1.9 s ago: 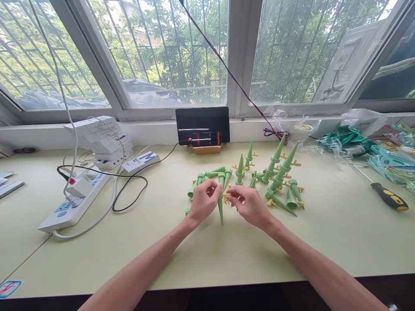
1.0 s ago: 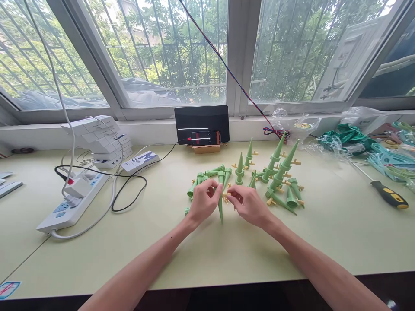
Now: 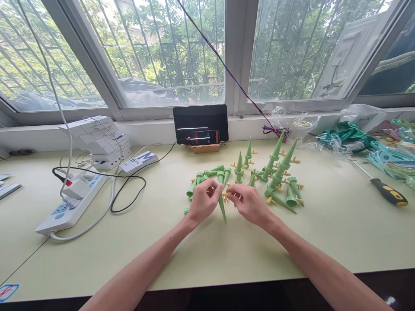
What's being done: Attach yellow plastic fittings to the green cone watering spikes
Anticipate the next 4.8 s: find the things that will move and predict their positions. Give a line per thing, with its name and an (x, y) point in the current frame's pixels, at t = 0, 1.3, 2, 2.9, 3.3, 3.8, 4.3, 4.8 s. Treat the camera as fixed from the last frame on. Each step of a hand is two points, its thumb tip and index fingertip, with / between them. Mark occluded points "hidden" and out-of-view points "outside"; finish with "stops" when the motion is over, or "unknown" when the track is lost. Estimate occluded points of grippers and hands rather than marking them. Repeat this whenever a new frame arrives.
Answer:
right hand: (229, 194)/(227, 198) (229, 196)/(233, 204) (229, 195)/(232, 203) (227, 194)/(230, 201) (228, 194)/(234, 203) (226, 194)/(231, 202) (228, 196)/(235, 203) (228, 193)/(238, 205)

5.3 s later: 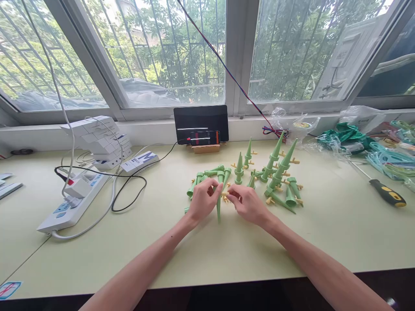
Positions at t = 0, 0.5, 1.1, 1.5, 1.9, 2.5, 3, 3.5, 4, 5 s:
green cone watering spike: (219, 203) (220, 197) (222, 196) (220, 195) (221, 196) (223, 196) (223, 196) (224, 196) (224, 195) (227, 188)
left hand: (222, 185)/(218, 193) (227, 194)/(225, 186) (229, 196)/(228, 187) (228, 193)/(225, 184) (228, 194)/(227, 186) (230, 195)/(229, 187) (230, 197)/(230, 189) (230, 197)/(231, 189) (230, 196)/(230, 188) (224, 183)/(219, 191)
right hand: (228, 194)/(232, 201) (231, 192)/(235, 199) (231, 186)/(237, 202) (228, 189)/(231, 195) (231, 188)/(236, 200) (231, 184)/(241, 200) (231, 187)/(243, 199) (230, 187)/(244, 198) (231, 185)/(245, 198) (230, 191)/(227, 189)

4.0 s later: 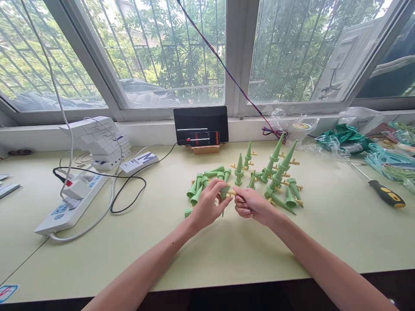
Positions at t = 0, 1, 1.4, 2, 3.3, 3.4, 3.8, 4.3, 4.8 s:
green cone watering spike: (224, 196) (227, 189) (250, 189) (262, 183) stops
yellow plastic valve fitting: (231, 194) (225, 196) (248, 197) (255, 197) stops
green cone watering spike: (189, 213) (189, 213) (189, 213) (189, 213) (189, 213) (189, 213) (189, 213) (189, 213) (200, 212)
left hand: (230, 198)/(230, 189) (224, 184)/(219, 192) (222, 181)/(220, 196) (222, 182)/(220, 200) (223, 184)/(220, 201) (223, 184)/(220, 201) (223, 183)/(219, 201) (217, 181)/(215, 188) (217, 180)/(215, 191)
right hand: (231, 186)/(245, 200) (230, 192)/(227, 191) (261, 178)/(253, 186) (269, 165)/(270, 178) (260, 173)/(265, 182) (260, 173)/(264, 182) (269, 166)/(270, 166) (225, 202)/(222, 203) (216, 213)/(213, 213)

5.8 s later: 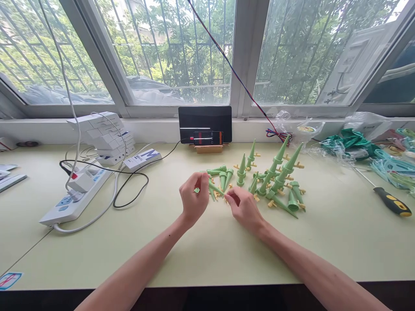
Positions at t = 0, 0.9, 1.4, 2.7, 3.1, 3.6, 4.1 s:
green cone watering spike: (209, 184) (216, 177) (210, 177) (211, 178) stops
yellow plastic valve fitting: (225, 196) (227, 196) (226, 194) (217, 198) (218, 202) (218, 203) (219, 195)
left hand: (207, 175)/(209, 182) (214, 172)/(213, 174) (206, 168)/(203, 171) (206, 169)/(205, 176) (207, 169)/(206, 177) stops
right hand: (226, 195)/(228, 201) (229, 191)/(229, 199) (227, 196)/(224, 198) (221, 206)/(214, 205) (223, 203)/(220, 209) (224, 207)/(216, 206) (226, 202)/(216, 203)

